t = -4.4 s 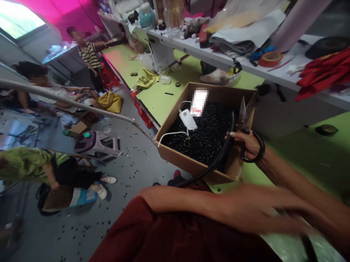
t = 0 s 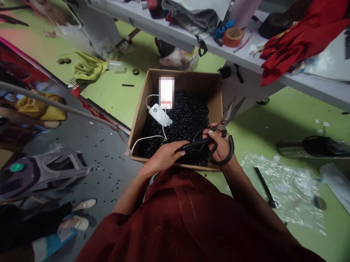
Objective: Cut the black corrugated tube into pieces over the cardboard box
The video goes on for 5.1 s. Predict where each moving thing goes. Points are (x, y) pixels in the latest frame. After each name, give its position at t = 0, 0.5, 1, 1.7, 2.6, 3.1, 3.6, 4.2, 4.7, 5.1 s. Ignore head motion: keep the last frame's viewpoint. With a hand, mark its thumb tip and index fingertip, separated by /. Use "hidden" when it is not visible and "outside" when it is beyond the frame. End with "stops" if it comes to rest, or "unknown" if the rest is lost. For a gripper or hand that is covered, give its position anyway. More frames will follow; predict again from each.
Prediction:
large black-handled scissors: (224, 128) (213, 124) (205, 134) (200, 135) (200, 135) (199, 136) (205, 132) (199, 138) stops
black corrugated tube: (189, 146) (189, 135) (183, 134) (175, 132) (175, 133) (174, 133) (174, 131) (174, 132) stops
left hand: (185, 152)/(192, 144) (194, 135)/(199, 131) unknown
right hand: (209, 131)/(213, 126) (202, 130)/(202, 124) (195, 139)/(198, 131) (191, 143)/(194, 131) (195, 140)/(196, 139) (197, 140)/(196, 139) (199, 135)/(197, 134) (192, 143)/(192, 134) (194, 140)/(192, 134) (196, 141)/(195, 140)

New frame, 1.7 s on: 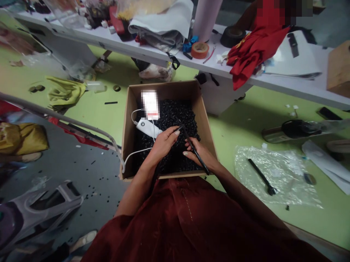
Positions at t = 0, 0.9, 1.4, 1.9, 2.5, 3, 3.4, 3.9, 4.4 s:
left hand: (179, 132)/(182, 129) (180, 134)/(182, 132) (179, 134)/(182, 133) (178, 134)/(179, 129) (179, 135)/(179, 134) (180, 135)/(181, 134) (180, 136)/(181, 135) (183, 140)/(184, 133) (182, 134)/(182, 135)
right hand: (184, 153)/(185, 140) (187, 149)/(188, 147) (189, 149)/(188, 148) (190, 144)/(188, 143) (184, 153)/(184, 143) (186, 150)/(184, 143) (189, 150)/(187, 148) (190, 147)/(189, 146) (187, 151)/(186, 143)

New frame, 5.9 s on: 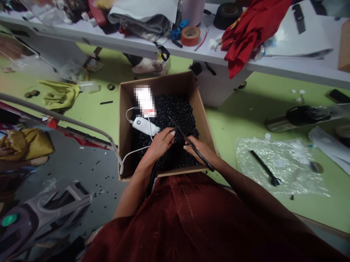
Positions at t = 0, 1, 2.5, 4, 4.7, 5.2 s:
left hand: (175, 133)/(177, 135) (170, 132)/(171, 125) (171, 135)/(171, 129) (175, 132)/(176, 132) (178, 134)/(179, 134) (175, 134)/(175, 134)
right hand: (185, 147)/(185, 146) (182, 149)/(182, 140) (184, 146)/(184, 146) (183, 150)/(182, 135) (185, 147)/(185, 145) (185, 146)/(186, 146)

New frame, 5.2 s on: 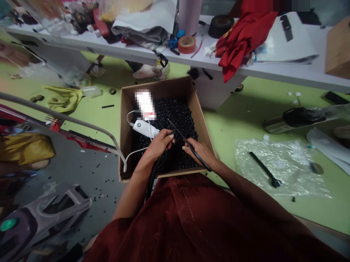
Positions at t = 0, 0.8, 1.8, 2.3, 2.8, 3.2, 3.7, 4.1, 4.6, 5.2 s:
left hand: (174, 136)/(174, 136) (172, 132)/(173, 132) (170, 133)/(173, 129) (174, 134)/(177, 133) (173, 135)/(177, 136) (172, 135)/(175, 133) (171, 134)/(173, 128) (172, 133)/(173, 130) (172, 134)/(175, 132) (173, 134)/(176, 136)
right hand: (184, 148)/(185, 148) (185, 144)/(185, 137) (181, 149)/(181, 140) (183, 147)/(181, 144) (184, 148)/(185, 148) (185, 145)/(186, 146) (184, 146)/(184, 141) (184, 148)/(182, 142) (182, 150)/(180, 144) (183, 151)/(179, 144)

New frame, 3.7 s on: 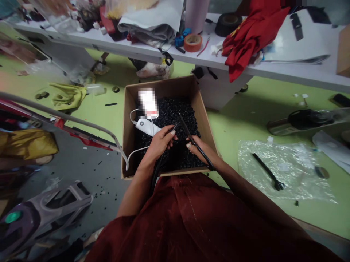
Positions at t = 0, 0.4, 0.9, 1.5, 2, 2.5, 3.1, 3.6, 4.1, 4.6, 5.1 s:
large black-handled scissors: (192, 140) (191, 141) (188, 141) (190, 143) (190, 143) (190, 142) (189, 146) (188, 146) (192, 138) (194, 139) (191, 142)
left hand: (175, 133)/(176, 127) (175, 132)/(176, 129) (175, 133)/(178, 131) (176, 133)/(179, 135) (177, 133)/(179, 138) (176, 134)/(178, 140) (174, 138)/(174, 142) (174, 138)/(173, 142) (175, 136)/(177, 129) (173, 130)/(179, 125) (173, 130)/(176, 129)
right hand: (187, 145)/(186, 140) (187, 147)/(184, 141) (185, 149)/(183, 143) (185, 150)/(182, 143) (186, 149)/(183, 142) (187, 148)/(187, 147) (187, 150)/(188, 150) (188, 150)/(188, 150) (188, 143)/(187, 140) (188, 142)/(187, 138) (184, 147)/(184, 138)

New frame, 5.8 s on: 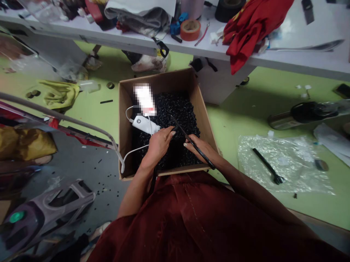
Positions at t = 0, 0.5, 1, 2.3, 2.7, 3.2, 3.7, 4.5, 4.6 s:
left hand: (174, 132)/(175, 128) (172, 135)/(172, 137) (173, 132)/(172, 131) (175, 132)/(173, 138) (175, 134)/(173, 141) (173, 135)/(172, 141) (174, 137)/(174, 130) (172, 130)/(172, 128) (171, 129)/(171, 126)
right hand: (186, 144)/(185, 144) (186, 146)/(188, 148) (186, 143)/(188, 144) (184, 148)/(183, 143) (186, 148)/(186, 147) (186, 148)/(187, 149) (187, 144)/(187, 143) (186, 144)/(185, 135) (185, 144)/(185, 135)

